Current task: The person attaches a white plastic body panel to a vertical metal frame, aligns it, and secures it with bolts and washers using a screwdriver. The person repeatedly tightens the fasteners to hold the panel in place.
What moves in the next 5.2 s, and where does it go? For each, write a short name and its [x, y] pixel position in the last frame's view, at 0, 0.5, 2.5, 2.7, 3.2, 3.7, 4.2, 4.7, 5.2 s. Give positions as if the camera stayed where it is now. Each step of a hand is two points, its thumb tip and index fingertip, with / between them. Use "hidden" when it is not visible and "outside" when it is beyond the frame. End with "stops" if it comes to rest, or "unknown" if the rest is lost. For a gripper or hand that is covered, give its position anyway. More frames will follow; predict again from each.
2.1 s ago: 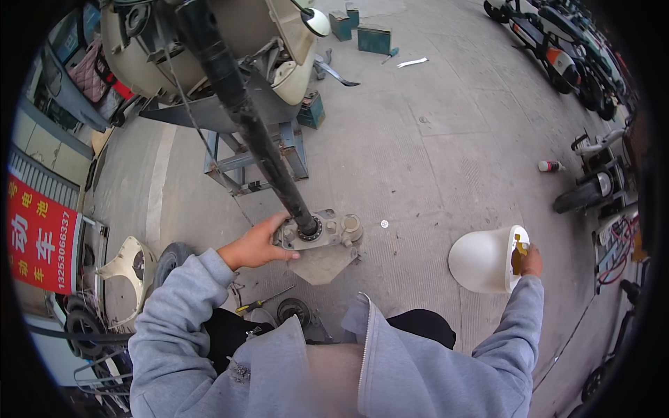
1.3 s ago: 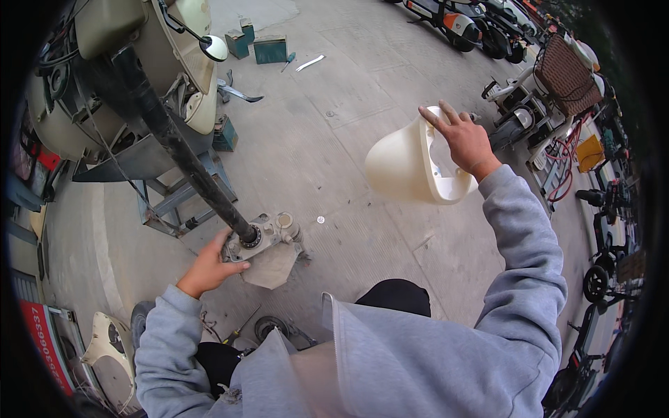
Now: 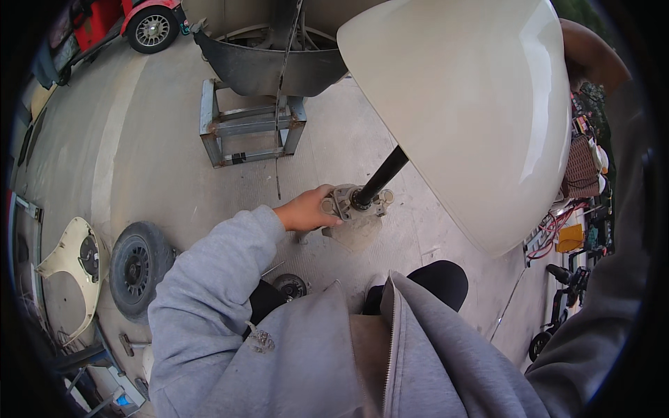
white plastic fender panel: [470, 115] [483, 123] [379, 193] [359, 202] [355, 190] [341, 211] [342, 220] stops
black metal steering fork stem: [383, 178] [386, 185] [427, 128] [419, 144] [391, 150] [416, 133] [412, 136] [406, 129] [392, 122]
thin black brake cable: [278, 99] [278, 99] [278, 99] [278, 99] [278, 99] [278, 99] [278, 99] [295, 100] [344, 85]
left hand: [339, 224]/[337, 190] [341, 227]/[342, 196] [330, 220]/[337, 209] [314, 228]/[322, 218] [271, 180]/[298, 187] [270, 196]/[283, 205] [257, 189]/[244, 192] [288, 150]/[288, 152] [343, 142]/[342, 137]
right hand: [532, 45]/[531, 58] [538, 52]/[539, 74] [444, 148]/[447, 128] [422, 165]/[428, 150] [393, 177]/[402, 143] [399, 136]/[387, 128] [403, 142]/[388, 135] [401, 140]/[386, 131] [389, 136]/[381, 132]

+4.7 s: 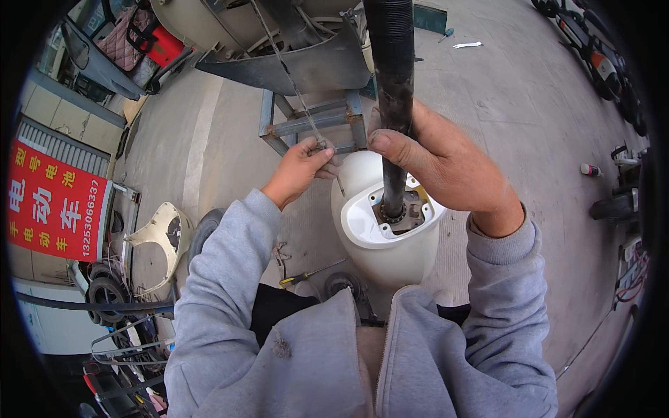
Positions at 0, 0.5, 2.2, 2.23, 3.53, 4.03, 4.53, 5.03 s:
black metal steering fork stem: [395, 120] [384, 112] [377, 95] [376, 95] [262, 96] [259, 97] [264, 95] [265, 97]
thin black brake cable: [301, 102] [316, 80] [327, 70] [326, 69] [283, 71] [306, 69] [299, 73] [303, 66]
left hand: [328, 150]/[332, 151] [370, 141]/[374, 134] [387, 152]/[392, 146] [383, 152]/[388, 147] [296, 98]/[289, 122] [286, 97]/[281, 122] [288, 96]/[287, 120] [286, 99]/[290, 117]
right hand: [374, 140]/[375, 127] [364, 135]/[383, 127] [368, 119]/[374, 111] [367, 117]/[375, 110] [369, 144]/[366, 133] [319, 122]/[317, 120] [315, 127]/[308, 121] [307, 118]/[302, 115]

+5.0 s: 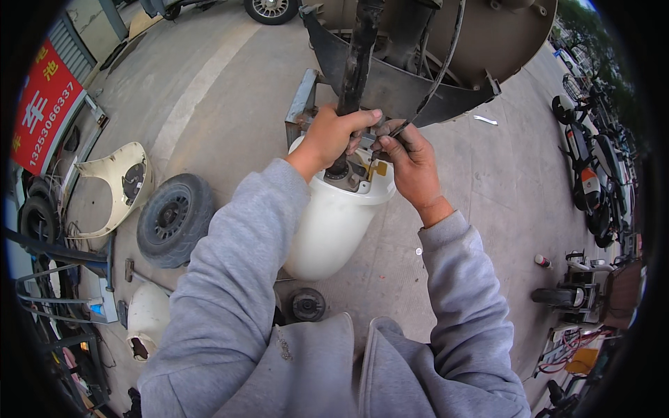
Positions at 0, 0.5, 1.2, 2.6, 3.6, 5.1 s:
white plastic fender panel: [334, 212] [334, 212] [334, 212] [334, 212] [334, 212] [356, 206]
black metal steering fork stem: [351, 94] [329, 91] [364, 95] [353, 97] [353, 83] [374, 88]
thin black brake cable: [426, 99] [474, 107] [486, 114] [517, 133] [433, 96] [419, 100]
left hand: [375, 111]/[366, 129] [357, 109]/[338, 128] [383, 125]/[365, 142] [379, 111]/[358, 133] [383, 91]/[359, 111] [399, 106]/[382, 121]
right hand: [380, 139]/[376, 133] [408, 123]/[405, 118] [421, 127]/[418, 118] [469, 138]/[463, 128] [394, 138]/[394, 138] [378, 190]/[399, 136]

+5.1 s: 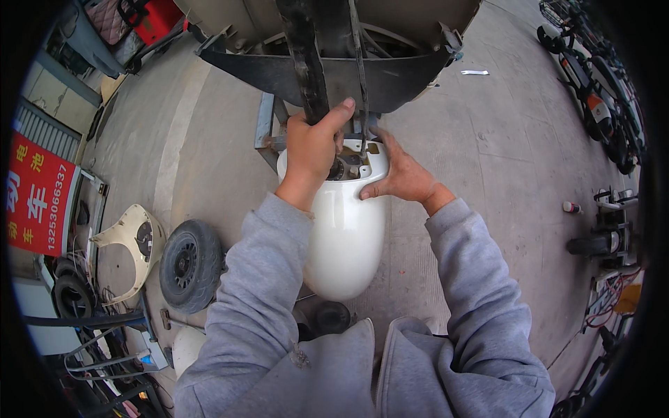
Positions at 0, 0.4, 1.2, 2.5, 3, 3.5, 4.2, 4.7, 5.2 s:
white plastic fender panel: [345, 217] [346, 218] [342, 223] [336, 225] [333, 215] [316, 200] [332, 220] [338, 218] [341, 222]
black metal steering fork stem: [314, 94] [317, 97] [327, 108] [352, 115] [364, 130] [361, 128] [367, 125] [373, 130] [368, 127]
left hand: [349, 104]/[335, 128] [353, 105]/[335, 129] [363, 110]/[348, 139] [322, 235]/[308, 164] [334, 242]/[328, 170] [365, 244]/[360, 220] [340, 234]/[317, 158] [332, 243]/[321, 172] [333, 241]/[321, 170]
right hand: [361, 198]/[372, 128] [394, 198]/[382, 221] [389, 215]/[370, 219] [314, 125]/[340, 95] [325, 121]/[342, 140] [328, 117]/[341, 140] [323, 117]/[340, 140] [323, 130]/[336, 149] [317, 129]/[339, 146]

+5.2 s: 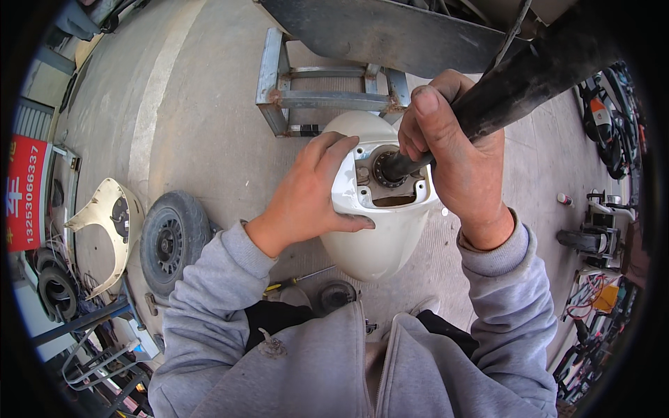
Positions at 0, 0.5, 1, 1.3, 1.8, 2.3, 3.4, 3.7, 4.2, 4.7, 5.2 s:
white plastic fender panel: [376, 207] [377, 206] [385, 205] [391, 209] [393, 196] [395, 190] [390, 216] [387, 215] [388, 221] [386, 199] [408, 195]
black metal steering fork stem: [481, 111] [484, 134] [489, 129] [456, 107] [494, 93] [540, 94] [546, 113] [534, 103] [544, 102] [547, 102] [549, 88]
left hand: [361, 227]/[354, 140] [362, 236]/[355, 147] [371, 232]/[364, 148] [388, 210]/[378, 127] [519, 39]/[467, 23] [617, 85]/[499, 75] [594, 113]/[522, 89] [571, 89]/[512, 81] [506, 18]/[500, 65] [565, 63]/[515, 74] [568, 72]/[520, 85]
right hand: [410, 94]/[421, 121] [419, 120]/[424, 136] [434, 158]/[432, 137] [412, 154]/[414, 111] [366, 240]/[376, 215] [359, 227]/[366, 214] [418, 211]/[397, 135] [409, 200]/[385, 141] [410, 213]/[437, 177] [356, 232]/[366, 204] [362, 234]/[368, 205]

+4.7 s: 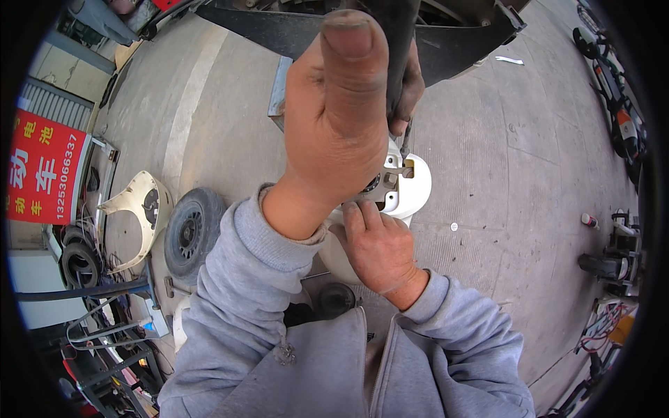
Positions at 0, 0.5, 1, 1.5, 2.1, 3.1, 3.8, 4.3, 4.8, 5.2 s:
white plastic fender panel: [371, 204] [393, 201] [404, 195] [403, 196] [401, 199] [400, 201] [356, 212] stops
black metal steering fork stem: [397, 73] [406, 59] [426, 32] [423, 32] [418, 47] [415, 58] [376, 141] [392, 138] stops
left hand: [256, 54]/[408, 61] [337, 37]/[416, 70] [388, 42]/[420, 86] [359, 38]/[418, 83] [269, 80]/[406, 77] [382, 47]/[416, 81] outside/[438, 58] [228, 197]/[232, 188] [309, 259]/[310, 254] [284, 197]/[287, 189]
right hand: [340, 232]/[349, 206] [346, 234]/[350, 207] [347, 234]/[356, 211] [339, 226]/[354, 214] [340, 227]/[354, 215] [338, 226]/[356, 217] [357, 174]/[401, 130] [388, 93]/[407, 86] unknown

